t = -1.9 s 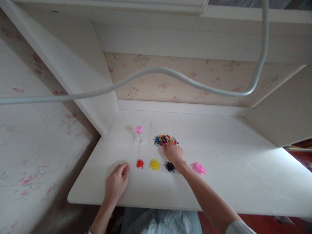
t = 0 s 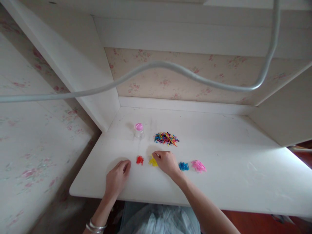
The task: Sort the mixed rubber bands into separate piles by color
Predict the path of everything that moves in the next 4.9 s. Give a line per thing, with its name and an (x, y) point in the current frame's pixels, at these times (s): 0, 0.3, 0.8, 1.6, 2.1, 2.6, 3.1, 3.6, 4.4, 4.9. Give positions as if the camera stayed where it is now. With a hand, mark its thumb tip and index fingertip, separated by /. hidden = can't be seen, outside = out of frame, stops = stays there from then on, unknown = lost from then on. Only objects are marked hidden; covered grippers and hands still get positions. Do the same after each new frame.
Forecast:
yellow rubber band: hidden hidden hidden (167, 144) (155, 153) (155, 155) (155, 155) (155, 155) hidden hidden
orange-red rubber band: (175, 144) (175, 144) (175, 144) (175, 144) (175, 144) (175, 144) (176, 145) (176, 145) (143, 159) hidden
left hand: (129, 164)/(130, 163) (129, 164)/(130, 163) (147, 158)/(147, 158) (169, 145)/(168, 147) (156, 151)/(156, 154) (153, 152)/(153, 156) (129, 165)/(128, 162) (130, 165)/(130, 163) stops
right hand: (156, 154)/(155, 158) (160, 154)/(161, 160) (193, 175)/(188, 176) (196, 178)/(192, 176) (195, 178)/(192, 177) (196, 175)/(192, 175) (180, 147)/(178, 145) (181, 145)/(179, 148) (147, 161)/(147, 163) (165, 169)/(162, 173)

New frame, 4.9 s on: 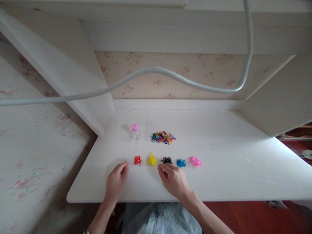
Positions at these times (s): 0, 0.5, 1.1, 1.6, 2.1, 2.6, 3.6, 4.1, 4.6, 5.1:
blue rubber band: hidden hidden hidden (152, 139) (152, 139) (152, 139) (180, 156) stops
left hand: (128, 166)/(130, 164) (153, 146)/(150, 148) (156, 141)/(152, 140) (155, 141)/(151, 140) (153, 140)/(152, 139) (152, 140)/(151, 140) (183, 154)/(180, 157) (171, 150)/(170, 152) (126, 167)/(125, 166) (126, 166)/(126, 165)
right hand: (162, 167)/(159, 172) (203, 174)/(200, 173) (199, 176)/(196, 173) (199, 176)/(196, 173) (199, 176)/(196, 173) (199, 176)/(195, 173) (200, 175)/(196, 173) (201, 175)/(196, 173) (175, 149)/(173, 148) (170, 143)/(169, 144)

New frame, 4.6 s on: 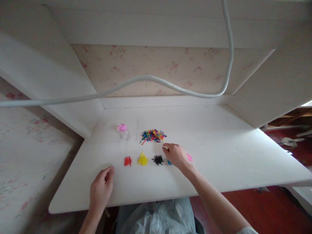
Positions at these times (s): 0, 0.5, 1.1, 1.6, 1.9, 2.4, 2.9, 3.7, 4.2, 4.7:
pink rubber band: hidden (160, 140) (173, 144) (188, 157) hidden hidden hidden hidden hidden hidden
black rubber band: hidden hidden (158, 143) (158, 143) (158, 143) (159, 143) (158, 153) hidden hidden hidden
left hand: (113, 170)/(113, 169) (113, 169)/(114, 167) (115, 170)/(115, 168) (118, 171)/(117, 170) (135, 164)/(135, 162) (159, 144)/(159, 144) (157, 152)/(157, 154) (118, 164)/(117, 163) (114, 172)/(115, 170) (115, 173)/(115, 171)
right hand: (165, 147)/(163, 147) (160, 141)/(160, 142) (176, 145)/(175, 146) (191, 157)/(189, 157) (200, 159)/(198, 159) (200, 164)/(197, 162) (199, 164)/(196, 162) (182, 148)/(179, 147) (167, 137)/(165, 137) (169, 134)/(169, 137)

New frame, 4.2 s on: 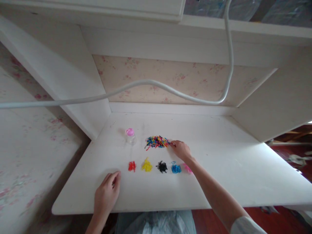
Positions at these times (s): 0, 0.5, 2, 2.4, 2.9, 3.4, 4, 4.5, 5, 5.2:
black rubber band: (170, 143) (171, 142) (163, 163) (162, 160) stops
red rubber band: (148, 148) (148, 148) (148, 148) (148, 148) (148, 148) (146, 148) (129, 164) stops
left hand: (119, 176)/(119, 174) (120, 177)/(120, 175) (121, 176)/(121, 174) (124, 173)/(124, 171) (147, 152)/(146, 152) (145, 150)/(145, 151) (130, 166)/(130, 165) (116, 173)/(115, 172) (114, 178)/(113, 175) (114, 177)/(114, 175)
right hand: (171, 144)/(170, 144) (174, 142)/(173, 145) (166, 163)/(166, 167) (181, 165)/(178, 168) (202, 172)/(198, 171) (200, 174)/(196, 173) (199, 175)/(196, 174) (189, 161)/(185, 161) (166, 149)/(164, 149) (165, 149)/(164, 149)

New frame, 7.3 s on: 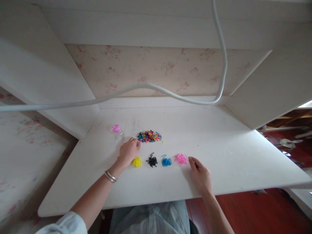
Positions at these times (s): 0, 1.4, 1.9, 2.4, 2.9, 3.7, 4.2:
pink rubber band: (139, 142) (178, 153) (177, 154) hidden hidden hidden hidden
left hand: (140, 142)/(138, 144) (178, 152)/(176, 155) (177, 152)/(175, 155) (129, 161)/(131, 160) (101, 177)/(101, 175) stops
right hand: (191, 160)/(188, 159) (190, 159)/(187, 159) (190, 159)/(187, 159) (187, 156)/(184, 156) (163, 145)/(163, 145) (161, 141)/(162, 140) (163, 139)/(163, 141)

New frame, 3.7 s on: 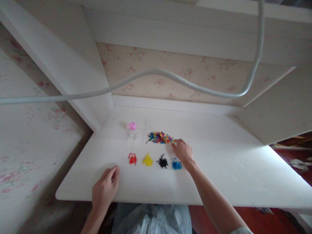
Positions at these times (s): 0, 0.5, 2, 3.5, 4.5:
black rubber band: (147, 142) (147, 142) (147, 142) (163, 156) hidden
left hand: (117, 171)/(117, 168) (117, 171)/(117, 168) (131, 163)/(132, 162) (164, 157)/(162, 160) (156, 152)/(159, 152)
right hand: (173, 143)/(174, 143) (175, 142)/(174, 144) (180, 172)/(176, 171) (190, 182)/(186, 178) (191, 177)/(186, 175)

